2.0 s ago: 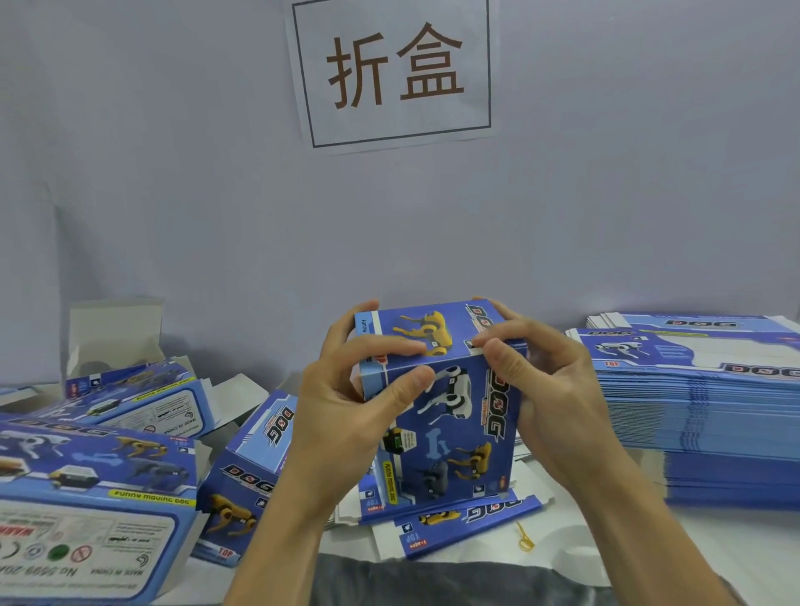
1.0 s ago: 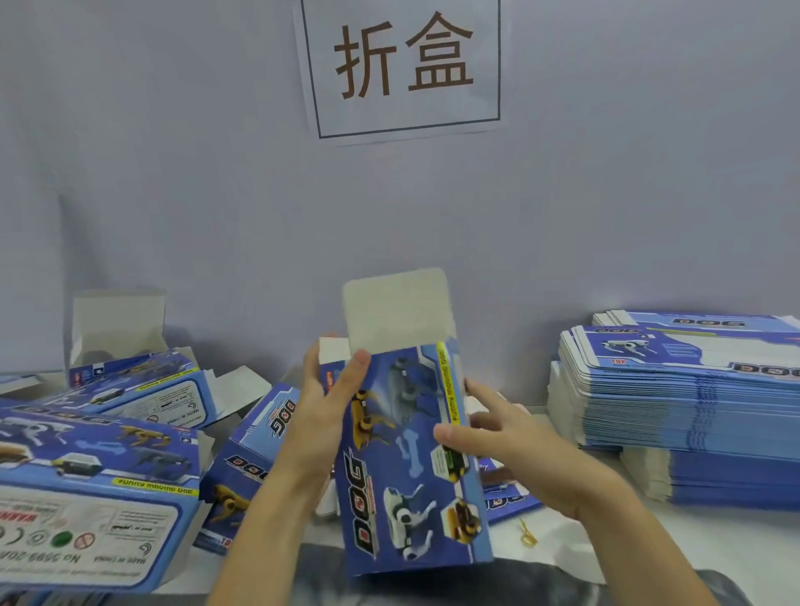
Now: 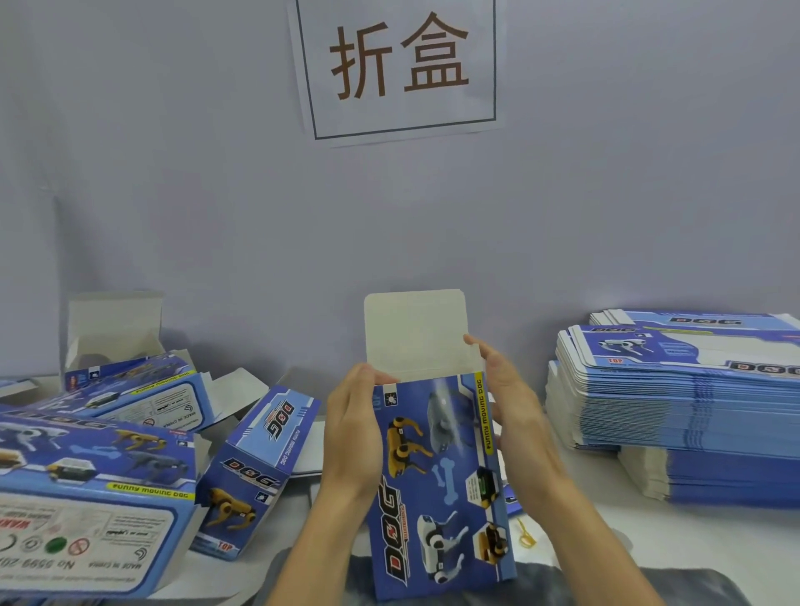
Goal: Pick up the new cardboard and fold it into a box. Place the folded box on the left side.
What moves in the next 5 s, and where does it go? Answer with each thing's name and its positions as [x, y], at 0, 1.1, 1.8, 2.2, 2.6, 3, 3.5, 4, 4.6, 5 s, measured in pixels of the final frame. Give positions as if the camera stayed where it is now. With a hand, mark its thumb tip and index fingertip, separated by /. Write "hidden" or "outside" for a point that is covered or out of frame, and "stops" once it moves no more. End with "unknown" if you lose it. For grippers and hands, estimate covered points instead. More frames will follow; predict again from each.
blue robot dog toy box: [438, 481] [441, 487] [441, 483] [440, 484] [440, 437] [496, 488] hidden hidden hidden hidden
blue robot dog toy box: [372, 491] [372, 491] [372, 491] [372, 491] [372, 491] [372, 491] [372, 491] [421, 456] [466, 352] [423, 368]
left hand: [371, 371]/[398, 396] [369, 357]/[383, 358] [412, 371]/[408, 378] [403, 388]/[399, 362] [431, 443]/[393, 391] [421, 478]/[441, 416] [448, 482]/[429, 425] [411, 488]/[415, 473] [476, 420]/[486, 388] [370, 348]/[349, 324]
right hand: [484, 351]/[460, 330] [484, 365]/[473, 360] [481, 377]/[462, 366] [474, 373]/[465, 359] [562, 366]/[543, 358] [509, 434]/[504, 418] [497, 444]/[482, 422] [502, 436]/[484, 417] [471, 362]/[461, 367] [506, 350]/[488, 325]

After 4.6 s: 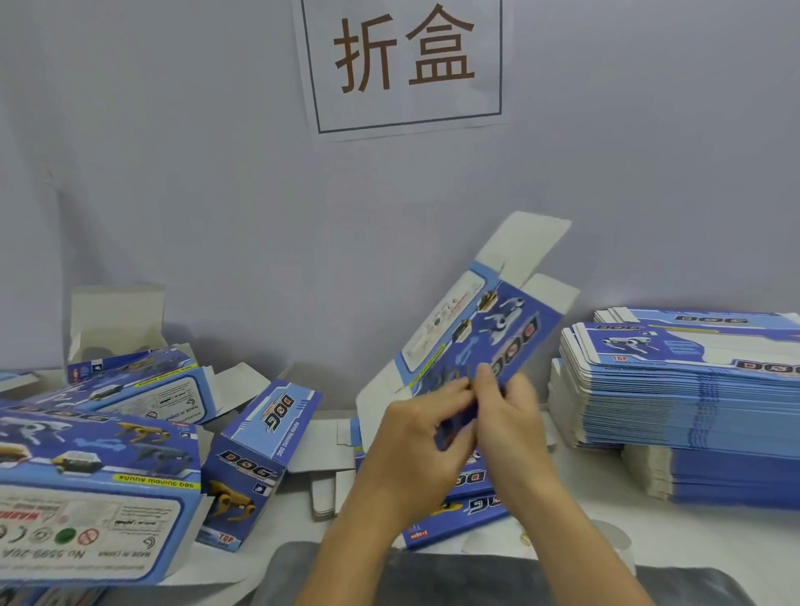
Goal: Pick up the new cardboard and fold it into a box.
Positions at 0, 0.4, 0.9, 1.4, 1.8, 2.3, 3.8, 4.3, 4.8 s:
blue robot dog toy box: [472, 344] [432, 360] [449, 369] [438, 370] [450, 393] [429, 419] [436, 434] [429, 436] [486, 354]
left hand: [479, 416]/[489, 384] [373, 342]/[352, 318] [442, 377]/[391, 318] [422, 354]/[371, 326] [447, 374]/[428, 351] [414, 331]/[330, 274] [335, 335]/[369, 330] [320, 317]/[335, 270] [345, 307]/[371, 281]
right hand: [475, 358]/[464, 363] [511, 346]/[492, 321] [530, 318]/[538, 275] [508, 331]/[487, 298] [493, 327]/[520, 268] [457, 343]/[490, 263] [502, 330]/[465, 335] [467, 344]/[466, 281] [625, 236]/[574, 235]

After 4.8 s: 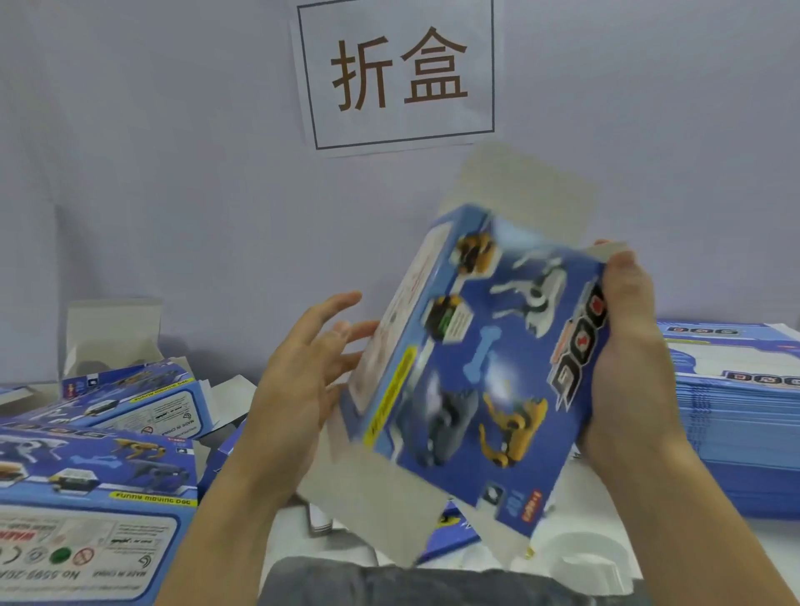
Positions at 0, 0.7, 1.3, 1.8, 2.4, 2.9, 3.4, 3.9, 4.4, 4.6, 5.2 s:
blue robot dog toy box: [481, 369] [459, 526] [505, 539] [490, 489] [454, 415] [452, 446] [436, 439] [430, 436] [432, 434] [436, 434] [433, 426]
left hand: [342, 325]/[368, 298] [363, 388]/[367, 377] [412, 398]/[411, 386] [327, 356]/[317, 338] [376, 297]/[390, 288] [375, 339]/[381, 336] [341, 339]/[370, 328] [370, 338]/[371, 304] [375, 344]/[390, 336] [382, 346]/[406, 337] [417, 368]/[407, 343]
right hand: [613, 255]/[565, 252] [473, 351]/[435, 387] [476, 392]/[466, 380] [512, 371]/[438, 341] [474, 345]/[484, 256] [481, 325]/[481, 333] [482, 334]/[468, 332] [478, 335]/[461, 304] [481, 348]/[464, 344] [491, 348]/[473, 346] [488, 340]/[473, 333]

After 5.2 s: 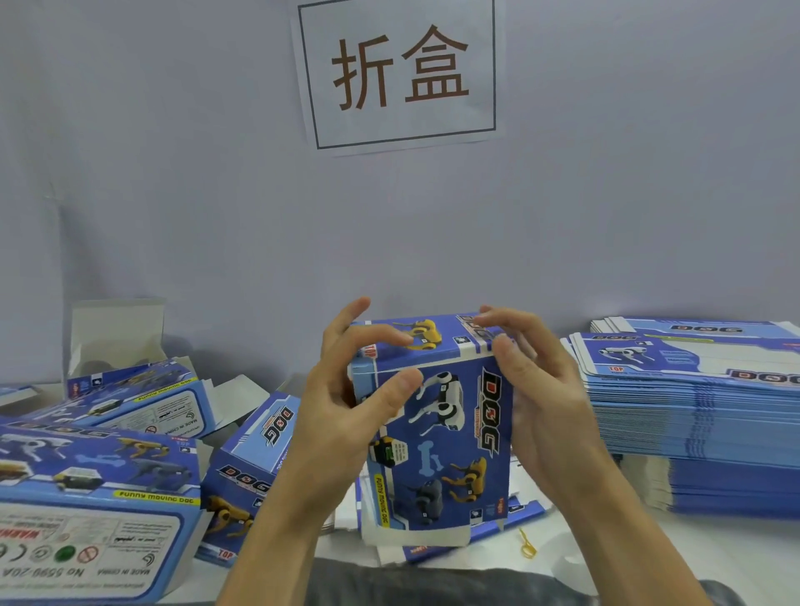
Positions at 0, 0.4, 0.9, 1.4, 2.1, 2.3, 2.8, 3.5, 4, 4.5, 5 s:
blue robot dog toy box: [434, 425] [440, 426] [394, 357] [426, 323] [427, 471] [441, 474] [443, 496] [435, 492] [476, 504] [450, 540] [453, 540]
left hand: [417, 367]/[408, 342] [418, 359]/[414, 355] [360, 343]/[311, 299] [390, 355]/[396, 369] [398, 371]/[362, 327] [415, 379]/[383, 340] [385, 378]/[397, 378] [352, 361]/[376, 362] [361, 365]/[377, 369] [400, 398]/[405, 378] [400, 403]/[404, 395]
right hand: [489, 339]/[474, 332] [497, 350]/[483, 355] [482, 326]/[499, 310] [456, 357]/[468, 339] [432, 397]/[461, 339] [445, 387]/[471, 325] [469, 377]/[455, 386] [462, 381]/[455, 351] [442, 402]/[443, 410] [459, 387]/[449, 378] [459, 405]/[456, 393]

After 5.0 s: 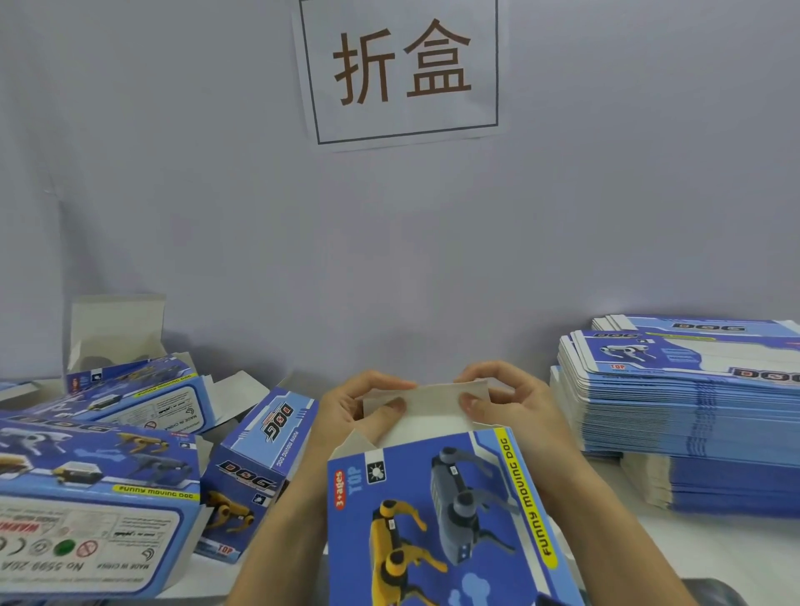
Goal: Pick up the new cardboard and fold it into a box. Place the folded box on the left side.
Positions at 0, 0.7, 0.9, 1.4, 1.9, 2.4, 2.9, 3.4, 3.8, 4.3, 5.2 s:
blue robot dog toy box: [452, 537] [430, 458] [425, 434] [88, 255] hidden hidden hidden hidden hidden hidden hidden
blue robot dog toy box: [415, 466] [415, 466] [415, 466] [415, 466] [415, 460] [415, 424] [460, 362] [422, 378] [426, 386] [437, 420] [447, 409]
left hand: [400, 399]/[404, 391] [383, 476]/[389, 404] [381, 443]/[385, 389] [341, 355]/[331, 341] [423, 509]/[412, 464] [404, 439]/[407, 438] [454, 417]/[466, 399] [376, 359]/[355, 338] [406, 365]/[346, 317] [433, 373]/[379, 305] [411, 330]/[350, 275]
right hand: [459, 402]/[456, 390] [573, 358]/[571, 352] [535, 404]/[517, 391] [481, 469]/[458, 450] [484, 466]/[464, 452] [520, 443]/[505, 425] [487, 378]/[476, 381] [493, 368]/[484, 331] [483, 365]/[501, 307] [462, 378]/[463, 325] [474, 356]/[496, 263]

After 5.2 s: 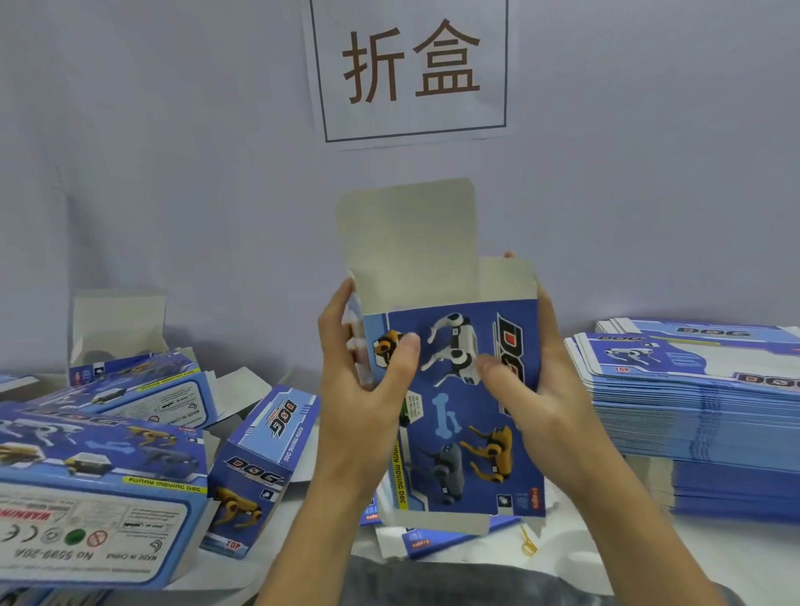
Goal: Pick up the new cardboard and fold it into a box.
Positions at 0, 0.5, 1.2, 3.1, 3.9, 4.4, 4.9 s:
blue robot dog toy box: [455, 407] [444, 421] [441, 438] [488, 523] [511, 532] [486, 487] [477, 416]
left hand: [420, 328]/[359, 273] [423, 335]/[401, 288] [361, 336]/[337, 279] [369, 375]/[375, 366] [405, 391]/[411, 385] [413, 335]/[424, 334] [419, 318]/[398, 262]
right hand: [481, 355]/[505, 263] [476, 360]/[489, 277] [490, 337]/[482, 270] [487, 371]/[456, 408] unknown

